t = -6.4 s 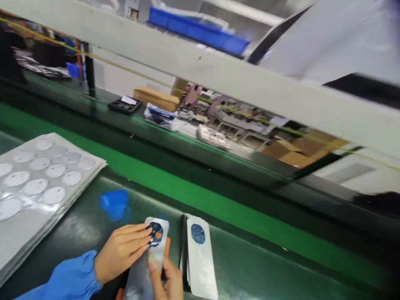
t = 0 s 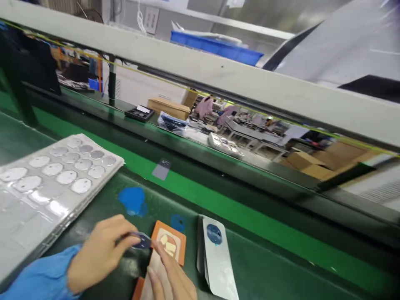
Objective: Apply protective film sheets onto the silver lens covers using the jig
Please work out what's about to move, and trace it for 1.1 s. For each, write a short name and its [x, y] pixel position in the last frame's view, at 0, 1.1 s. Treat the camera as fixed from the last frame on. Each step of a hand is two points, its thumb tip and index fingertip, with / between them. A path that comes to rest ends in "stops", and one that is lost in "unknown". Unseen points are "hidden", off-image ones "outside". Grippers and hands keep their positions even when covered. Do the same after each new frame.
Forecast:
round silver lens cover: [141, 241] [168, 242]
left hand: [130, 231]/[129, 240] [159, 242]/[171, 230]
right hand: [159, 272]/[162, 248] [175, 259]/[166, 252]

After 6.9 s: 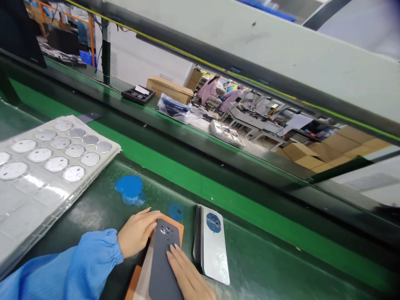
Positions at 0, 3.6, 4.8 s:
round silver lens cover: [74, 173] [178, 230] hidden
silver phone back panel: [165, 261] [173, 162] [173, 162]
left hand: [153, 222]/[164, 217] [161, 244]/[169, 231] unknown
right hand: [179, 278]/[169, 253] [185, 231]/[179, 223] unknown

